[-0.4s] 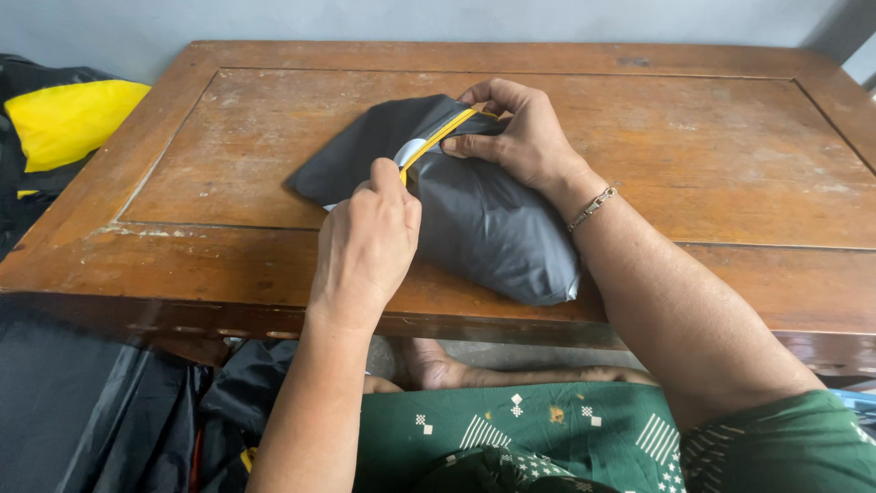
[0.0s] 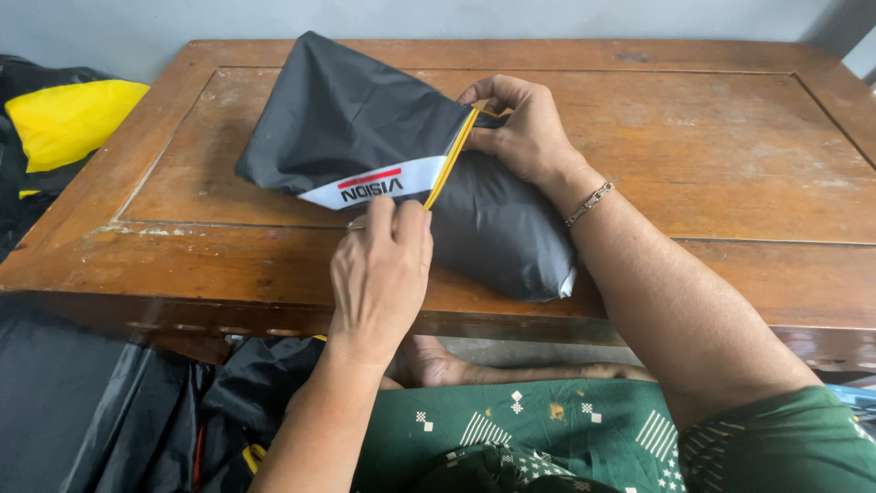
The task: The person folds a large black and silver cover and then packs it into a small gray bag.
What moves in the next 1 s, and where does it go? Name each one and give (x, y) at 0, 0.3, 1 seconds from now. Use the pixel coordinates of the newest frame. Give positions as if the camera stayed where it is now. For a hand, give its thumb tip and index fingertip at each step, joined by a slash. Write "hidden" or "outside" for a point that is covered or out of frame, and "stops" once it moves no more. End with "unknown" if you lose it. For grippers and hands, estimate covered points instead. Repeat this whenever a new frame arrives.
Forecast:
small gray VISION bag with yellow zipper: (356, 126) (367, 108) (390, 48)
folded black and silver cover: (495, 226) (484, 213) (503, 178)
left hand: (427, 218)/(409, 242) (397, 240)/(351, 225) (444, 166)/(418, 129)
right hand: (452, 147)/(464, 117) (462, 134)/(480, 96) (496, 83)/(497, 69)

